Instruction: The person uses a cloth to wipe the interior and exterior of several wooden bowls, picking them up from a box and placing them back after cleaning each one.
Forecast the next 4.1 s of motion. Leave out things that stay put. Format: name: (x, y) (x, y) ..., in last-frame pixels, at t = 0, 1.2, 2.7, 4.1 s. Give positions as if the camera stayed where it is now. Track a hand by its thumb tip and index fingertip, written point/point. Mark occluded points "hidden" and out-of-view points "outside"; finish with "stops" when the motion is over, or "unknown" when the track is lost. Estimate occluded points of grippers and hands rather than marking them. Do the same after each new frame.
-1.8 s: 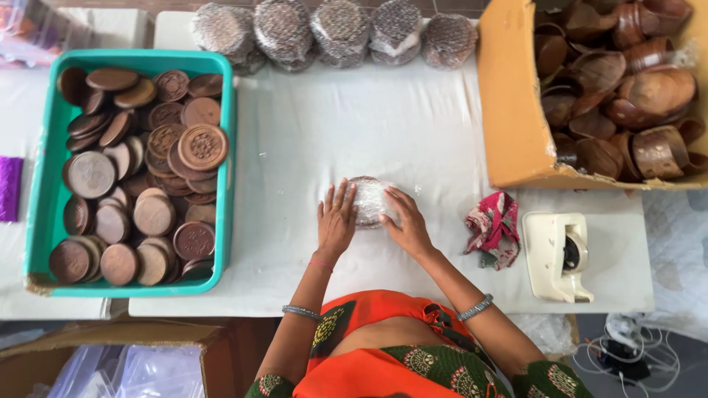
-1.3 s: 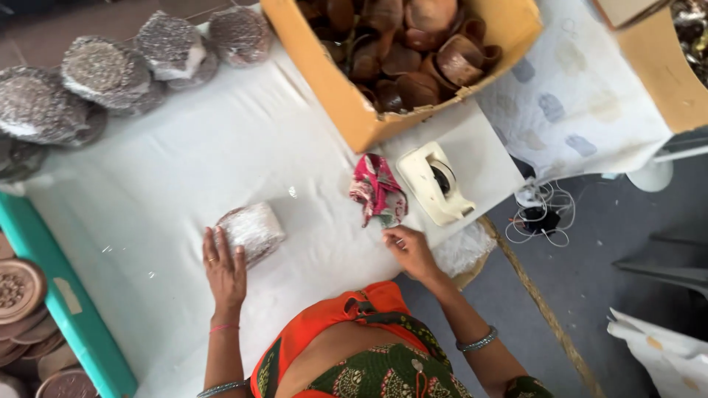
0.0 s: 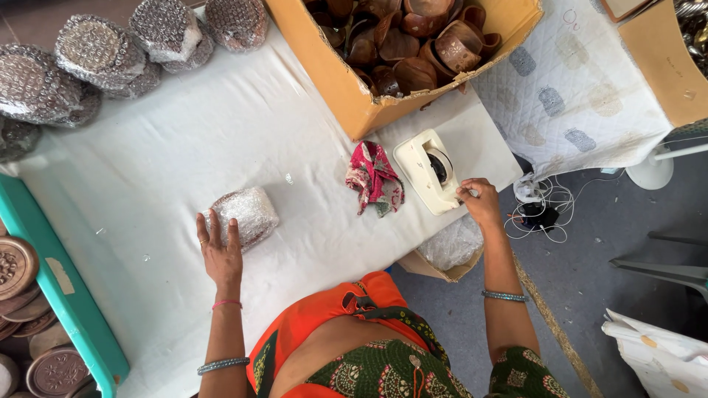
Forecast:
strip of clear tape: hidden (469, 207) (243, 198) (256, 196)
left hand: (234, 220)/(211, 209) (235, 224)/(208, 210) (246, 222)/(223, 203) (251, 220)/(231, 200)
right hand: (457, 190)/(460, 189) (467, 206)/(471, 210) (251, 193)/(248, 191) (259, 190)/(262, 192)

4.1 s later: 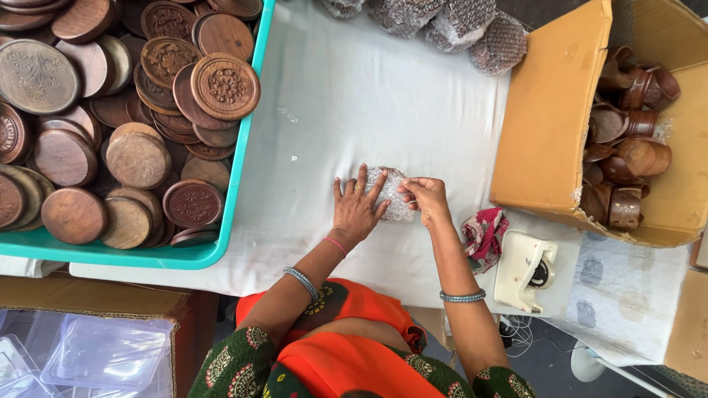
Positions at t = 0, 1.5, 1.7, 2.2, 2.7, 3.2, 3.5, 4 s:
strip of clear tape: (396, 182) (392, 175) (393, 182) (396, 171) (390, 168) (387, 171) (388, 179) (392, 184)
right hand: (404, 181)/(402, 183) (399, 173)/(400, 189) (396, 179)/(402, 187) (401, 168)/(403, 169) (402, 146)/(397, 148) (402, 160)/(399, 161) (405, 171)/(400, 173) (399, 178)/(398, 181)

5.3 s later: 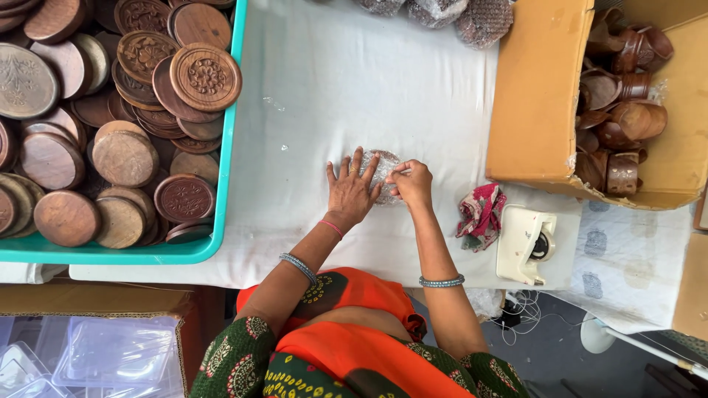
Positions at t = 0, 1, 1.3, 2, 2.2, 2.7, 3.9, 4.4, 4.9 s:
left hand: (380, 185)/(376, 155) (380, 185)/(375, 156) (379, 183)/(375, 154) (378, 182)/(374, 154) (378, 182)/(374, 153) (376, 182)/(375, 154) (368, 162)/(362, 142) (370, 168)/(343, 155) (364, 172)/(346, 167)
right hand: (393, 171)/(395, 170) (404, 204)/(395, 192) (396, 210)/(393, 213) (390, 176)/(390, 180) (385, 179)/(384, 184) (383, 184)/(381, 203) (442, 259)/(439, 260) (406, 184)/(413, 180) (386, 179)/(393, 180)

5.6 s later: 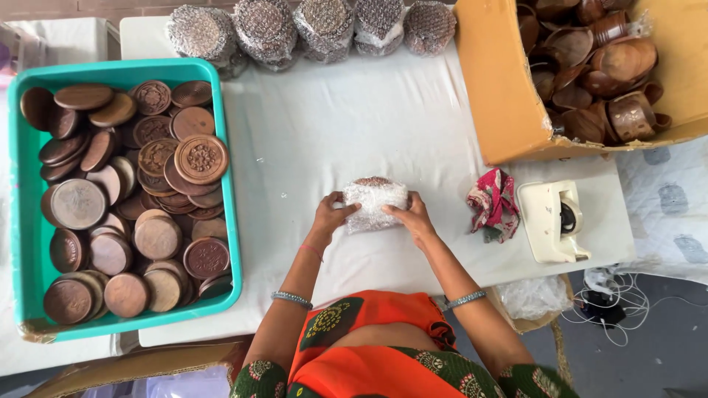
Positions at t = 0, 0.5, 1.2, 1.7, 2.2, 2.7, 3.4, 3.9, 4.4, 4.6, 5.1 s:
bubble-wrapped wooden coaster set: (374, 203) (391, 223) (375, 224) (387, 222) (384, 227) (386, 205) (451, 56) (442, 39) (437, 43) (435, 42) (432, 36)
left hand: (359, 205)/(345, 197) (354, 212)/(353, 212) (362, 227)/(364, 216) (381, 224)/(380, 205) (376, 218)/(376, 212) (378, 199)/(373, 191) (348, 205)/(326, 188) (343, 225)/(324, 205) (340, 226)/(322, 208) (339, 228)/(321, 211) (338, 224)/(321, 205)
right hand: (384, 208)/(397, 195) (393, 237)/(411, 210) (405, 240)/(421, 211) (395, 238)/(393, 230) (394, 242)/(397, 231) (403, 220)/(404, 212) (470, 63)/(467, 69) (462, 32)/(461, 36) (457, 28)/(456, 38) (454, 29)/(463, 39) (442, 23)/(462, 10)

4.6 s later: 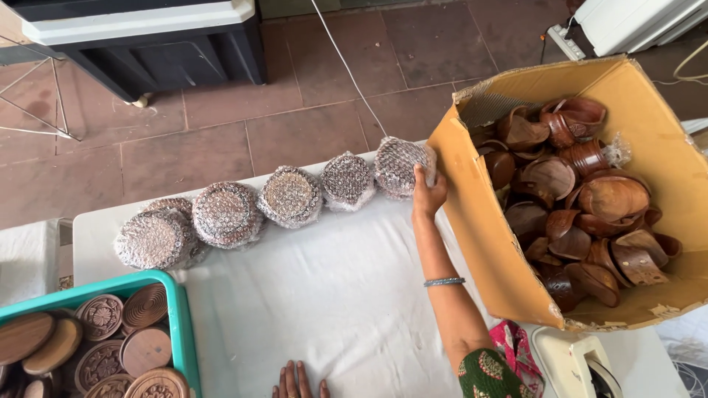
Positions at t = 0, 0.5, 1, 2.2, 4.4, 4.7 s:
bubble-wrapped wooden coaster set: (404, 166) (399, 165) (390, 162) (392, 159) (403, 161) (403, 161)
round wooden bowl: hidden hidden hidden hidden (555, 119) (585, 140)
right hand: (420, 165)/(432, 168) (406, 165)/(425, 150) (388, 194)/(378, 136) (371, 180)/(412, 146) (553, 118)/(562, 115) (632, 142)/(617, 130)

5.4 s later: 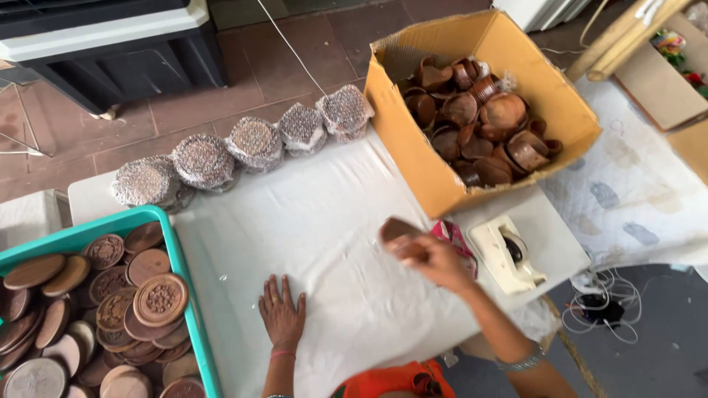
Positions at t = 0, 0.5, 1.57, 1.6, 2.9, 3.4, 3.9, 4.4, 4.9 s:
round wooden bowl: (403, 239) (352, 240) (352, 240) (352, 240) (352, 240) (354, 233) (354, 254) (362, 254) (370, 256)
pink patterned cloth: (454, 243) (454, 243) (451, 225) (451, 224) (386, 242) (344, 241) (358, 248) (359, 255) (377, 251)
left hand: (300, 294)/(281, 276) (307, 322)/(296, 295) (308, 321)/(298, 295) (308, 322)/(298, 295) (337, 292)/(323, 277) (329, 290)/(315, 277) (354, 267)/(342, 244) (363, 267)/(350, 241) (376, 278)/(373, 247)
right hand: (407, 261)/(409, 247) (349, 271)/(351, 264) (432, 243)/(449, 221) (434, 242)/(448, 222) (406, 264)/(395, 248) (340, 267)/(344, 249) (359, 251)/(347, 245) (359, 280)/(352, 270) (370, 270)/(368, 255)

